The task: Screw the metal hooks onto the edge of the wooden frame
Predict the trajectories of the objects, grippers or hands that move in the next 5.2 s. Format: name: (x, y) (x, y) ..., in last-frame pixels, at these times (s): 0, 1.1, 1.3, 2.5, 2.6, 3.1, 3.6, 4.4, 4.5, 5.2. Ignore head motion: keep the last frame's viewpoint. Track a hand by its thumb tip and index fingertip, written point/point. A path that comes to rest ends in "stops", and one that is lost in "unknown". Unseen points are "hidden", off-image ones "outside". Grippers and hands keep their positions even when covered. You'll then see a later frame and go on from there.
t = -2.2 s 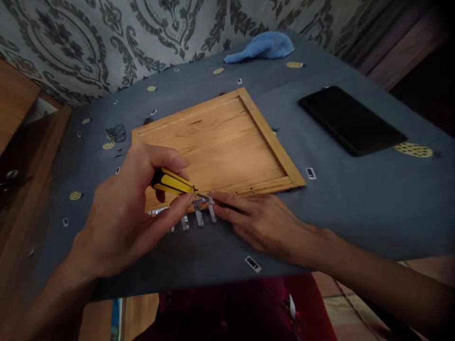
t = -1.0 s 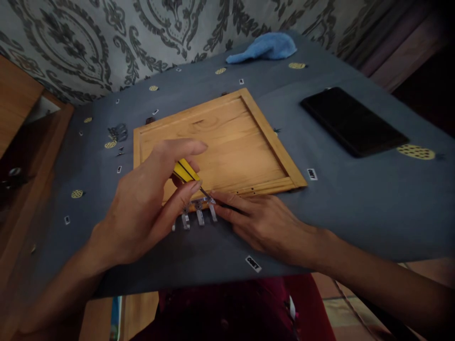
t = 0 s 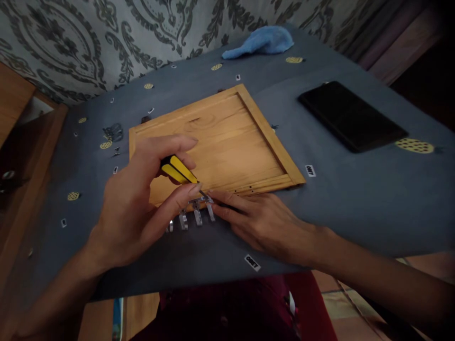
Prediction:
yellow and black screwdriver: (185, 174) (184, 176) (184, 175) (187, 179) (189, 176) (185, 176) (184, 176) (180, 175) (181, 177) (178, 182)
left hand: (192, 186)/(199, 140) (189, 186)/(203, 150) (186, 190)/(197, 147) (195, 189)/(210, 152) (192, 188)/(206, 146) (189, 185)/(199, 153) (194, 190)/(204, 147) (192, 190)/(198, 146) (195, 195)/(201, 150) (195, 200)/(204, 167)

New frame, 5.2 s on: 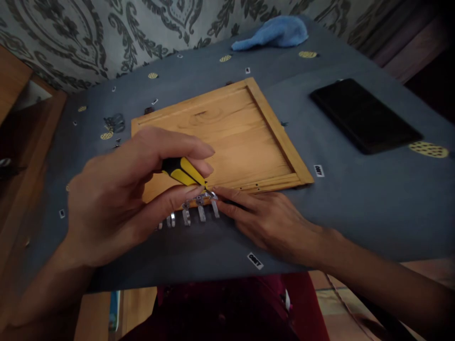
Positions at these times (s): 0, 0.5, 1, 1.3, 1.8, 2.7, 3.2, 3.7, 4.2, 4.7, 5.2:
yellow and black screwdriver: (190, 174) (196, 175) (189, 171) (194, 169) (208, 161) (211, 170) (197, 151) (201, 165) (197, 169) (193, 170) (203, 180)
left hand: (207, 195)/(221, 158) (199, 191)/(219, 151) (200, 182)/(212, 144) (198, 181)/(219, 150) unknown

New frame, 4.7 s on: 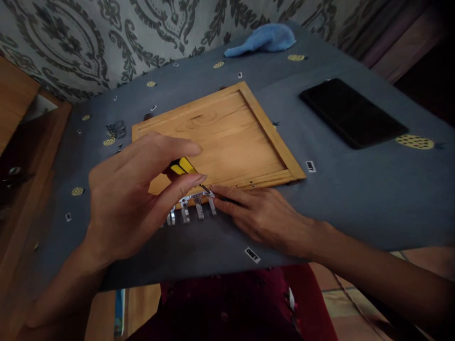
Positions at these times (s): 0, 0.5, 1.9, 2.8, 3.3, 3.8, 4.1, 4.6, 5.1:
yellow and black screwdriver: (187, 169) (195, 176) (186, 173) (193, 172) (196, 175) (198, 172) (197, 176) (196, 172) (199, 169)
left hand: (195, 173)/(205, 150) (197, 187)/(214, 162) (184, 176)/(199, 157) (201, 181)/(207, 163) (197, 182)/(221, 162) (204, 178)/(223, 158) (199, 181)/(222, 171) (198, 176)/(216, 155) (201, 175)/(213, 148)

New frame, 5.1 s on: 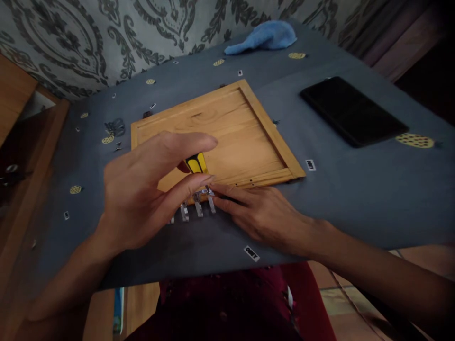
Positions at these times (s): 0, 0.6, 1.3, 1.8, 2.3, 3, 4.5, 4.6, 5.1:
yellow and black screwdriver: (198, 166) (195, 164) (165, 152) (190, 166) (197, 171) (197, 171) (193, 168) (193, 167) (194, 171)

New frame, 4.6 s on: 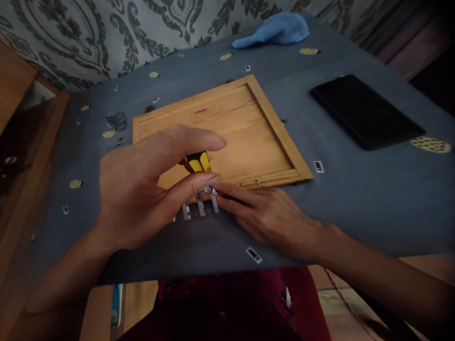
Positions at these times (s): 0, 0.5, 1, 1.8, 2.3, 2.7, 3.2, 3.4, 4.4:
left hand: (213, 173)/(227, 142) (210, 175)/(226, 156) (210, 169)/(223, 151) (209, 169)/(221, 139) (206, 174)/(216, 143) (210, 171)/(207, 142) (208, 175)/(214, 147) (215, 174)/(205, 152) (225, 181)/(214, 169)

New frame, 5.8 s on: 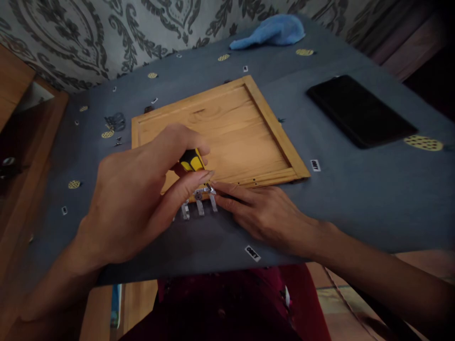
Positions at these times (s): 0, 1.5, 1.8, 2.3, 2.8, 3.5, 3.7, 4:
yellow and black screwdriver: (194, 164) (203, 162) (194, 172) (198, 170) (198, 170) (197, 172) (192, 171) (189, 171)
left hand: (210, 170)/(209, 159) (231, 171)/(243, 162) (208, 190)/(237, 158) (216, 181)/(207, 172) (216, 176)/(209, 168) (215, 182)/(210, 171) (211, 179)/(205, 169) (211, 180)/(202, 168)

